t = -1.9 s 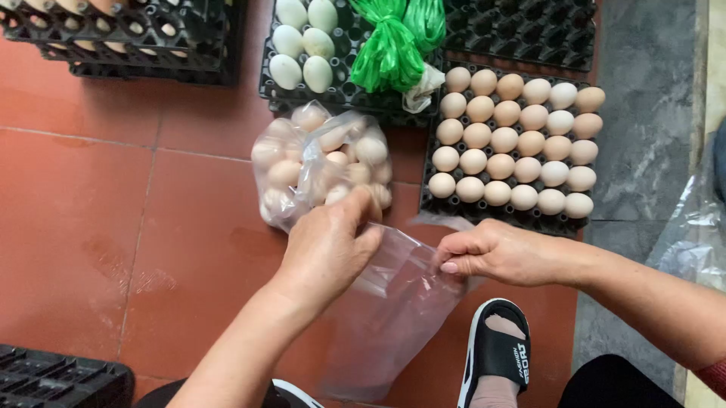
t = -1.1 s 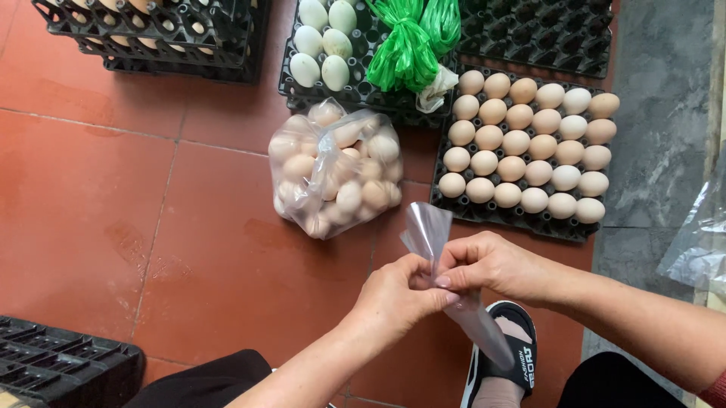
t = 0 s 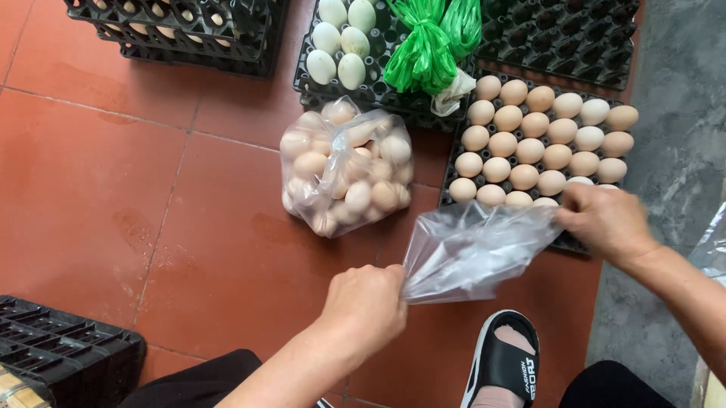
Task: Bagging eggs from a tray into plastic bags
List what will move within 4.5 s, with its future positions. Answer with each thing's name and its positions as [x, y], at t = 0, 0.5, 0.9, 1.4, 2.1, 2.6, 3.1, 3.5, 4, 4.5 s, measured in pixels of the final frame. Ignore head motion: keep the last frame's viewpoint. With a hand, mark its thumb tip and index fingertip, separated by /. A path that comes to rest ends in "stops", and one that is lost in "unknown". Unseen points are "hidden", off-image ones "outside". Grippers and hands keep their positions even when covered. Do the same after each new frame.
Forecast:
clear plastic bag: [476, 252] [476, 257] [493, 265] [447, 338] [434, 301] [475, 278] [462, 273] [461, 267] [488, 282] [516, 297]
off-white egg: [608, 225] [608, 225] [608, 225] [608, 225] [608, 225] [619, 223] [700, 220] [465, 273] [478, 295] [517, 283]
pale cream egg: [610, 198] [610, 198] [610, 198] [610, 198] [610, 198] [610, 198] [610, 198] [610, 198] [610, 198] [596, 195]
left hand: [391, 299]/[385, 299] [372, 332]/[369, 328] [399, 331]/[386, 311] [428, 306]/[442, 255] [395, 324]/[412, 288] [407, 296]/[425, 270] [401, 297]/[409, 270] [418, 305]/[420, 271] [424, 312]/[433, 264] [432, 295]/[430, 244]
right hand: [562, 213]/[574, 216] [576, 187]/[580, 182] [560, 186]/[556, 199] [451, 287]/[452, 304] [619, 243]/[625, 233] [588, 228]/[606, 216] [644, 231]/[615, 192] [453, 286]/[446, 259] [464, 314]/[448, 282] [587, 201]/[605, 187]

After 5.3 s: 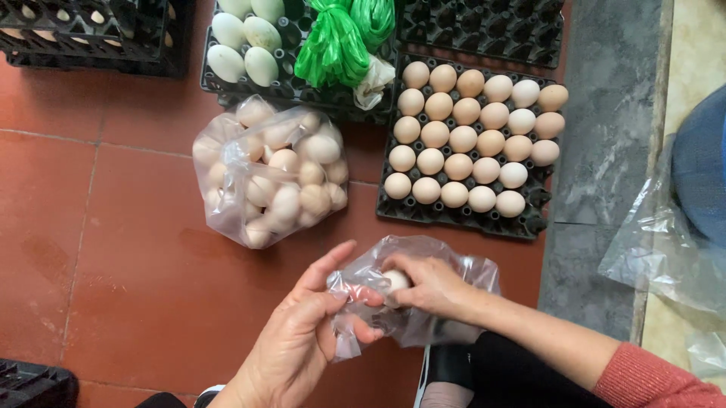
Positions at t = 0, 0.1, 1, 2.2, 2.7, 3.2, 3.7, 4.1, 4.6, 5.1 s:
clear plastic bag: [408, 289] [412, 288] [411, 274] [383, 265] [367, 260] [362, 264] [358, 261] [358, 261] [345, 265] [353, 269]
off-white egg: [390, 292] [390, 292] [389, 291] hidden [358, 273] stops
pale cream egg: [395, 282] [399, 266] [397, 253] hidden hidden [332, 245] stops
brown egg: [549, 125] [549, 125] [549, 125] [549, 125] [549, 125] [548, 128] [546, 130] [520, 96] [436, 171] [360, 237]
left hand: [338, 297]/[351, 248] [339, 303]/[360, 264] [330, 293]/[347, 255] [307, 270]/[322, 217] [293, 267]/[321, 219] [277, 269]/[313, 223] [262, 255]/[294, 212] [263, 251]/[292, 211] [265, 260]/[294, 225] [260, 259]/[291, 225]
right hand: [395, 298]/[385, 272] [404, 279]/[387, 255] [553, 143]/[572, 128] [358, 286]/[326, 252] [360, 248]/[356, 240] [522, 113]/[526, 101] [546, 126]/[560, 116] [547, 94]/[531, 69] [381, 259]/[377, 245] [405, 263]/[393, 252]

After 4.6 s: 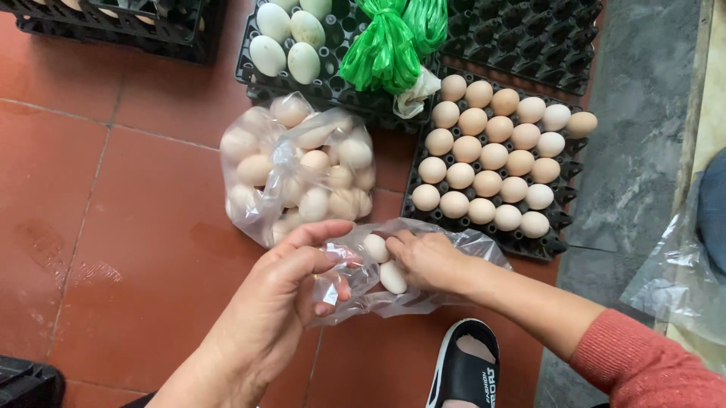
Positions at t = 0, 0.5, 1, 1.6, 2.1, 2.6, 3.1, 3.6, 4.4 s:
clear plastic bag: [403, 270] [407, 274] [404, 267] [404, 274] [399, 280] [402, 279] [405, 275] [403, 268] [388, 275]
brown egg: [481, 182] [398, 241] stops
tan egg: [581, 124] [581, 124] [578, 124] [579, 96] [499, 161] [426, 219] [361, 272] stops
left hand: [325, 259]/[348, 225] [318, 257]/[343, 224] [307, 258]/[332, 224] [319, 266]/[326, 228] [329, 275]/[343, 240] [332, 280]/[349, 247] [328, 276]/[337, 230] [320, 267]/[337, 232] [326, 258]/[338, 224]
right hand: [401, 264]/[399, 250] [436, 271]/[421, 259] [577, 129]/[580, 111] [618, 99]/[592, 66] [371, 306]/[356, 291] [359, 307]/[345, 290] [560, 111]/[572, 93] [564, 107]/[574, 91] [385, 246]/[364, 222]

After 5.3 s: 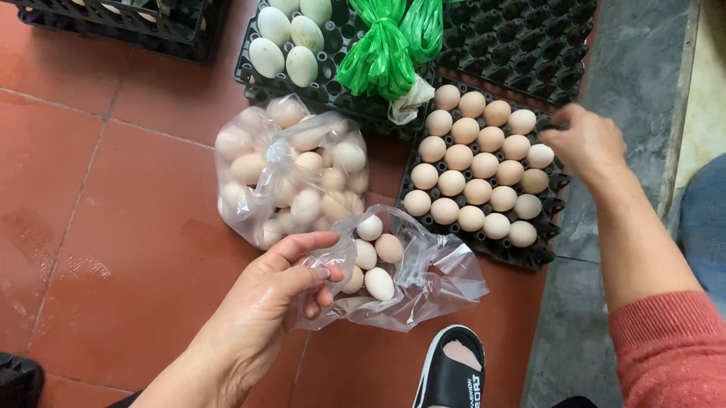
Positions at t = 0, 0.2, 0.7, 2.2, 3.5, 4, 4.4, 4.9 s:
white egg: [540, 155] [539, 152] [528, 144] [394, 285] stops
left hand: [322, 270]/[336, 237] [322, 268]/[338, 239] [322, 272]/[338, 240] [324, 271]/[336, 240] [332, 281]/[345, 246] [328, 282]/[342, 249] [325, 278]/[339, 246] [322, 271]/[333, 240]
right hand: [548, 138]/[558, 123] [536, 160]/[547, 142] [534, 147]/[528, 125] [537, 176]/[549, 162] [328, 302]/[319, 289] [334, 306]/[325, 307] [524, 224]/[519, 206] [529, 222]/[529, 175]

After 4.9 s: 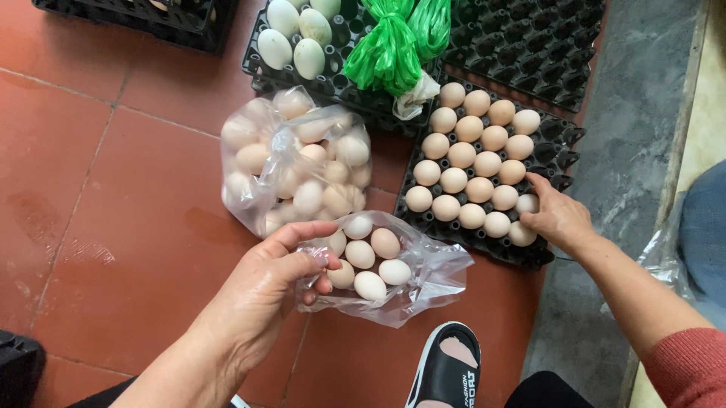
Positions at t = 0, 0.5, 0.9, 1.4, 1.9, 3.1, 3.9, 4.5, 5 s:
white egg: [528, 205] [484, 220] hidden hidden hidden hidden hidden hidden hidden
pale cream egg: [522, 233] [522, 233] [522, 233] [522, 233] [517, 232] [347, 258] [346, 243] stops
pale cream egg: [497, 224] [497, 224] [497, 224] [497, 224] [497, 224] [497, 224] [497, 224] [494, 218] [383, 266]
right hand: [527, 219]/[528, 174] [504, 232]/[486, 196] [324, 267]/[313, 247] [332, 269]/[317, 249] [504, 224]/[504, 186] [357, 274]/[344, 245] [496, 204]/[498, 199] [496, 231]/[505, 204] [391, 282]/[386, 247]

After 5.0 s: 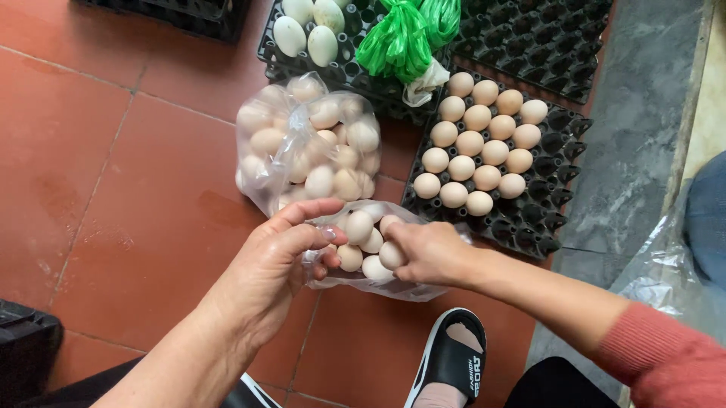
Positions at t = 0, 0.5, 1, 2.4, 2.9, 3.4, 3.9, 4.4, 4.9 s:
light brown egg: [512, 186] [512, 186] [507, 188] hidden [340, 224] [340, 224] [340, 224] hidden hidden
tan egg: [518, 161] [518, 161] [518, 161] [518, 161] [519, 160] [513, 163] [453, 201] hidden hidden
left hand: [326, 234]/[340, 205] [324, 233]/[340, 204] [324, 234]/[338, 205] [324, 237]/[338, 206] [324, 235]/[338, 206] [324, 233]/[339, 202] [317, 232]/[334, 201] [325, 240]/[340, 214] [328, 246]/[344, 222]
right hand: [399, 272]/[395, 238] [394, 257]/[386, 229] [513, 208]/[516, 180] [332, 255]/[340, 258] [515, 162]/[522, 147] [514, 177]/[521, 149] [463, 223]/[454, 183] [333, 295]/[325, 287] [331, 295]/[325, 289]

